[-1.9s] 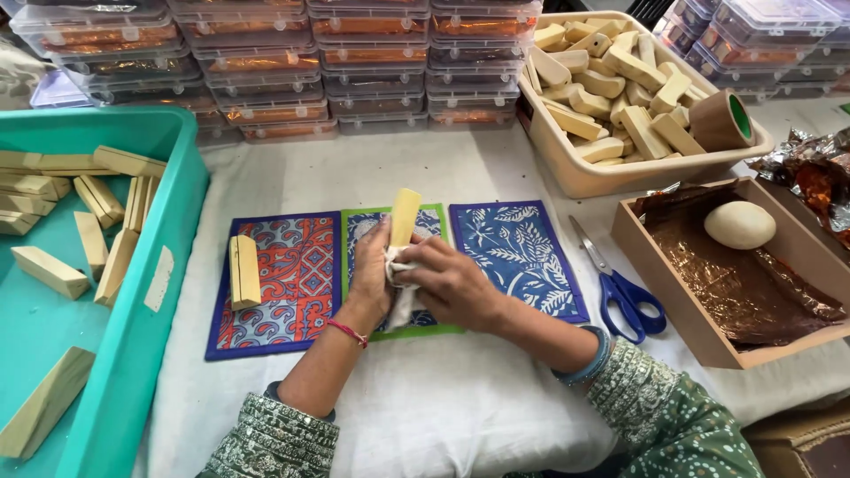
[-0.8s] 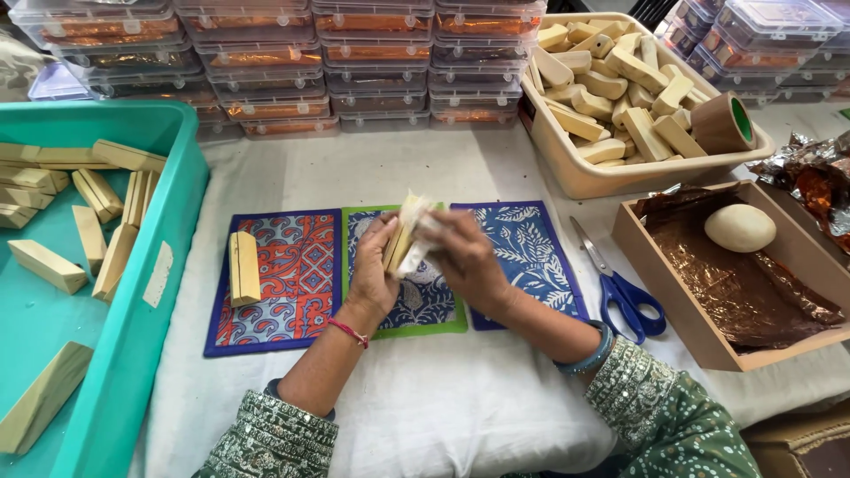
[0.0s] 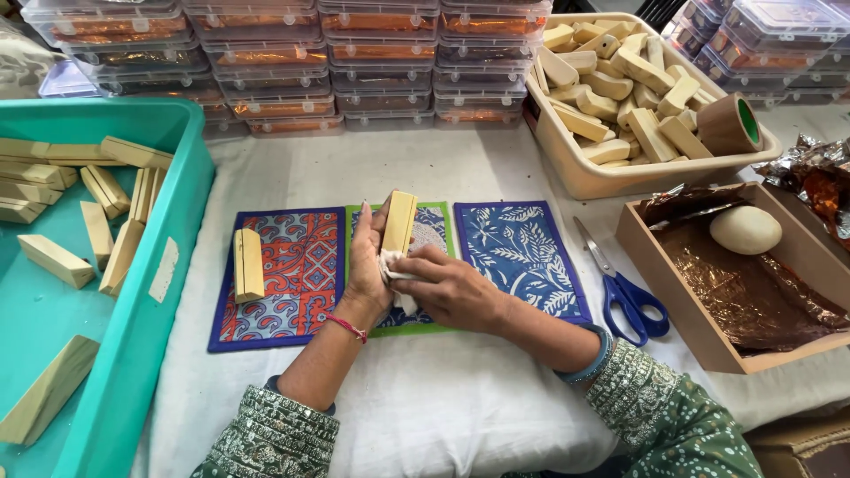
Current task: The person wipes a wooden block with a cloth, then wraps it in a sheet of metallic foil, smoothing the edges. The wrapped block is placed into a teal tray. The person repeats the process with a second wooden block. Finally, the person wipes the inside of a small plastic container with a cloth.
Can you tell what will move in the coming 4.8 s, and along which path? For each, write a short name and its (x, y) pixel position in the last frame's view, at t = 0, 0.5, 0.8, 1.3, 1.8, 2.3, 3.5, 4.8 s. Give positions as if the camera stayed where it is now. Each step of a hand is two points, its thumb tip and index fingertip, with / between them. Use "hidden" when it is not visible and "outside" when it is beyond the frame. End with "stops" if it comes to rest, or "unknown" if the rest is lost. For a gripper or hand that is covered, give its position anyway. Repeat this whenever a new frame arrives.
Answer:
grooved pale wooden block: (397, 227) (410, 246) (405, 231) (418, 265) (390, 231) (382, 228) (397, 227) (424, 252)
white cloth: (397, 276) (424, 233) (398, 280) (435, 237) (392, 295) (397, 282) (395, 268) (431, 228)
left hand: (364, 205)/(405, 201) (377, 209)/(419, 207) (363, 207)/(407, 199) (424, 232)/(434, 233) (359, 208)/(392, 208) (364, 212)/(359, 197) (359, 205)/(406, 218) (398, 218)/(430, 206)
right hand: (422, 289)/(392, 282) (435, 238)/(420, 215) (422, 297)/(395, 283) (435, 228)/(435, 210) (410, 301)/(387, 280) (415, 288)/(392, 277) (413, 294)/(393, 282) (442, 240)/(428, 223)

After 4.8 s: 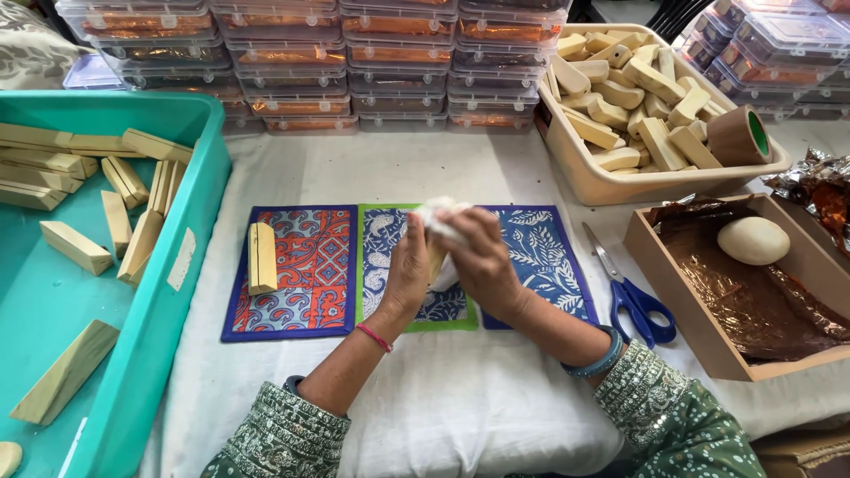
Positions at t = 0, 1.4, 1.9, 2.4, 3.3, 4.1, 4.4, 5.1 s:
grooved pale wooden block: (434, 252) (431, 256) (403, 238) (437, 212) (431, 223) (390, 242) (418, 274) (445, 218)
white cloth: (442, 228) (443, 211) (428, 250) (466, 238) (457, 234) (417, 247) (421, 234) (462, 229)
left hand: (411, 217)/(441, 208) (418, 219)/(443, 237) (376, 208)/(397, 210) (414, 214)/(415, 203) (409, 206)/(426, 232) (346, 196)/(394, 226) (385, 202)/(423, 237) (422, 217)/(433, 209)
right hand: (452, 240)/(439, 224) (451, 236)/(439, 213) (415, 279)/(412, 241) (470, 209)/(470, 191) (452, 234)/(447, 206) (442, 280)/(408, 264) (437, 266)/(409, 249) (471, 220)/(456, 203)

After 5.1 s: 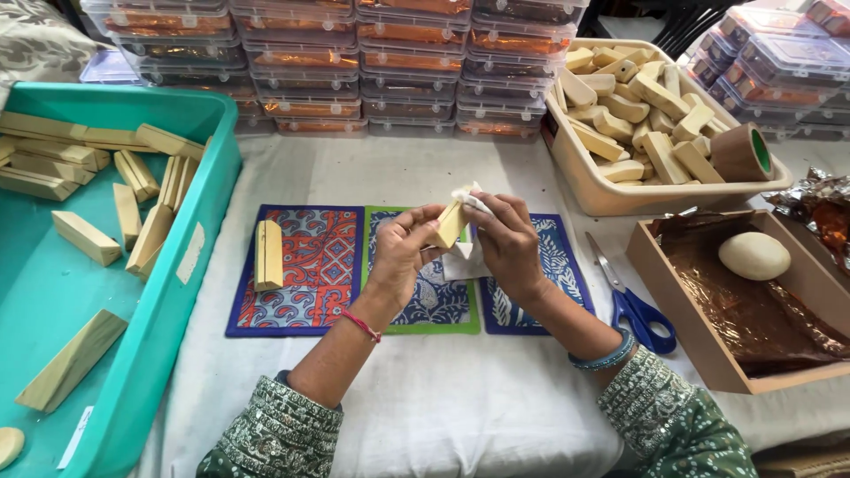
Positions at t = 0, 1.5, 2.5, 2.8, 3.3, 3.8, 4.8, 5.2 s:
grooved pale wooden block: (453, 220) (306, 232) (305, 257) (307, 248) (307, 256) (306, 264) stops
white cloth: (469, 232) (448, 246) (455, 246) (470, 245) (583, 265) (591, 254) (600, 267) (600, 267)
left hand: (430, 219)/(440, 212) (294, 220)/(288, 214) (296, 230)/(278, 240) (325, 258)/(290, 213) (364, 254)/(338, 218) (424, 294)/(419, 255) (421, 300)/(415, 263) (420, 300)/(414, 263)
right hand: (478, 224)/(464, 206) (460, 250)/(443, 235) (464, 242)/(449, 230) (485, 222)/(473, 207) (578, 219)/(570, 213) (585, 265)/(593, 236) (694, 250)/(689, 237) (730, 239)/(732, 231)

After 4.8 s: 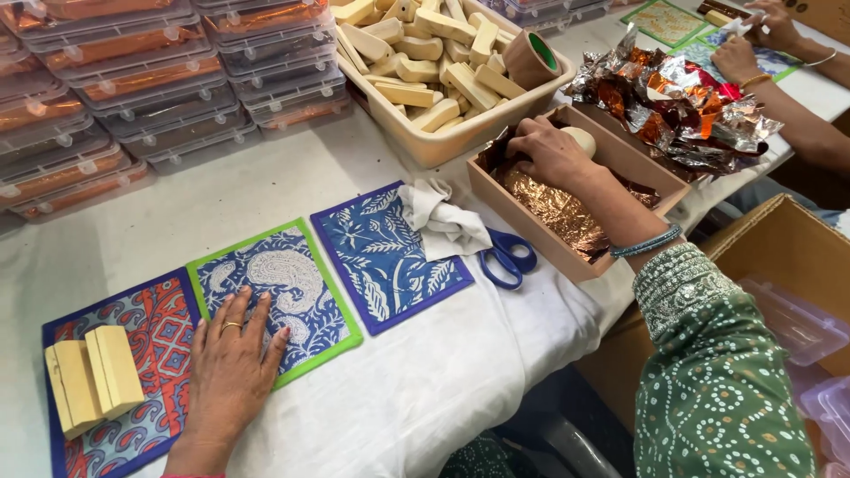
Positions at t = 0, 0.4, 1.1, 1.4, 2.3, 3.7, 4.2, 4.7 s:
copper and silver foil sheet: (564, 199) (559, 190) (520, 151) (363, 169) (311, 245) (325, 327) (320, 324) (331, 314)
left hand: (285, 332)/(263, 295) (284, 332)/(263, 296) (284, 330)/(263, 293) (279, 325)/(258, 289) (219, 304)/(186, 282) (327, 343)/(307, 297) (326, 307)/(298, 274) (345, 314)/(319, 289)
right hand: (520, 167)/(512, 157) (541, 147)/(540, 139) (538, 107)/(540, 88) (407, 149)/(395, 141) (396, 295)/(360, 284) (330, 310)/(314, 274) (331, 309)/(313, 276) (214, 329)/(185, 326)

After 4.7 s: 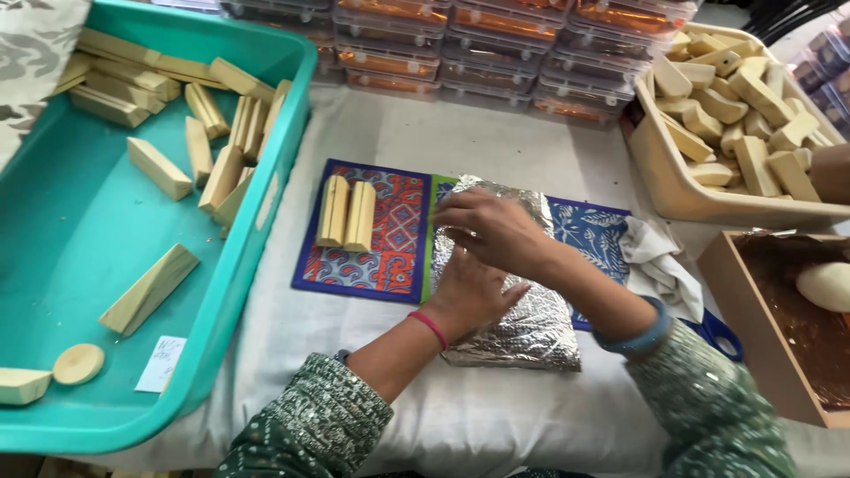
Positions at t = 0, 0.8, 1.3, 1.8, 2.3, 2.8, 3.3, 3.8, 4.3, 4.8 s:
grooved pale wooden block: (360, 216) (485, 166) (515, 201) (527, 207) (562, 198) (562, 198) (562, 198) (544, 196) (523, 208) (511, 212)
copper and silver foil sheet: (505, 281) (502, 283) (504, 290) (506, 291) (494, 286) (506, 280) (518, 263) (521, 272) (513, 263) (509, 260)
left hand: (526, 290)/(508, 255) (528, 285)/(515, 242) (527, 288)/(521, 239) (504, 242)/(492, 226) (455, 191)/(461, 168) (458, 201)/(460, 162) (473, 187)/(474, 157) (469, 174)/(468, 170) (462, 168)/(461, 167) (461, 170)/(462, 171)
right hand: (448, 235)/(431, 221) (473, 198)/(475, 158) (502, 212)/(498, 184) (498, 220)/(495, 199) (535, 206)/(534, 189) (541, 197)/(533, 183) (553, 182)/(550, 180) (522, 209)/(524, 186) (524, 224)/(517, 197) (545, 191)/(545, 157)

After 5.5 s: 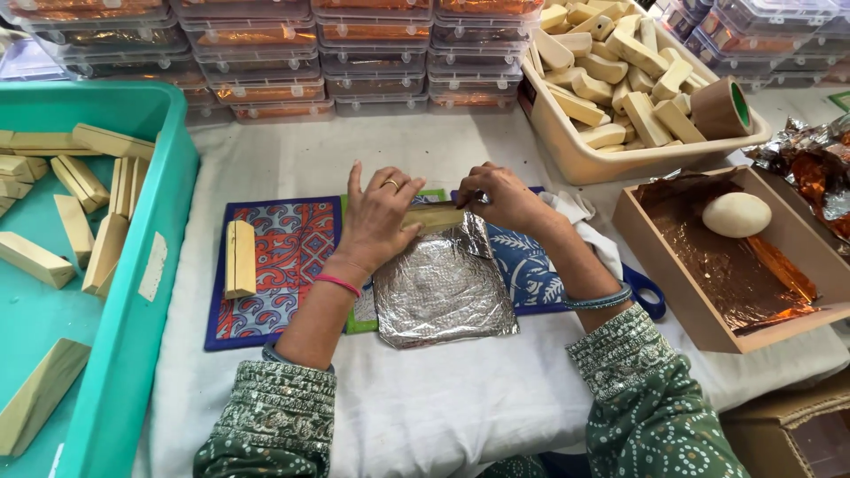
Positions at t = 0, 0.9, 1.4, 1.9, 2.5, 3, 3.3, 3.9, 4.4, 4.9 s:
left hand: (419, 229)/(420, 181) (404, 219)/(414, 219) (411, 211)/(397, 201) (416, 223)/(412, 203) (414, 228)/(411, 204) (405, 230)/(402, 202) (355, 221)/(361, 196) (355, 209)/(353, 193) (405, 228)/(406, 206) (407, 235)/(409, 199)
right hand: (467, 208)/(458, 202) (454, 213)/(460, 204) (455, 221)/(460, 207) (503, 202)/(492, 187) (453, 227)/(452, 197) (455, 226)/(458, 204) (454, 226)/(459, 206) (455, 227)/(459, 206) (457, 229)/(463, 206) (456, 230)/(452, 203)

